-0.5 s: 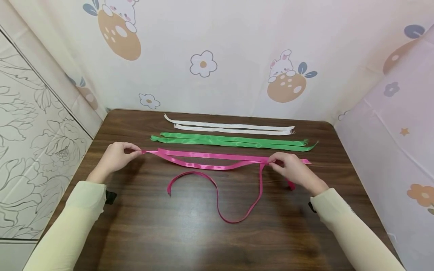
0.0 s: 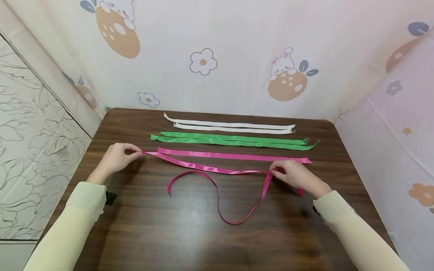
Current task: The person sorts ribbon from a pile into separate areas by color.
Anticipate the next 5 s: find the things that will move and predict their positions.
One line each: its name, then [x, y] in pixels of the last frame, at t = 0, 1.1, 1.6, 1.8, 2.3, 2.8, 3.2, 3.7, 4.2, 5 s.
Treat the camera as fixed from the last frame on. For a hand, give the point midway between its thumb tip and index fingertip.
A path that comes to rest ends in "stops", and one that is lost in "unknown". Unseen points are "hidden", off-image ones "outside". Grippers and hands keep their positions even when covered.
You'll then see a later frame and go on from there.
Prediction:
pink satin ribbon: [229, 172] [231, 169] [232, 163] stops
left hand: [147, 154] [156, 158] [159, 157] [161, 158] [161, 156] [159, 155] [159, 155] [157, 151] [172, 152] [187, 171]
right hand: [278, 175] [307, 176] [315, 171] [316, 168] [318, 167] [320, 166] [322, 165] [327, 162] [319, 160] [285, 192]

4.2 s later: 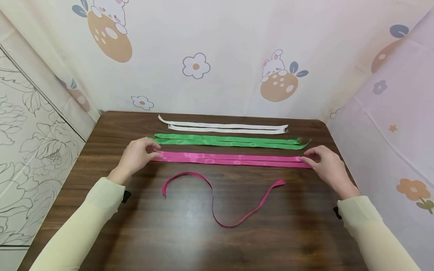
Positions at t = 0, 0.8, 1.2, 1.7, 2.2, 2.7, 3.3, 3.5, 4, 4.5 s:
pink satin ribbon: [214, 218] [214, 218] [215, 217] [215, 217] [219, 208] [225, 178] [227, 167] stops
left hand: [166, 153] [182, 172] [185, 177] [183, 178] [175, 169] [165, 165] [162, 163] stops
right hand: [310, 158] [278, 190] [275, 194] [277, 194] [289, 184] [300, 177] [306, 170] stops

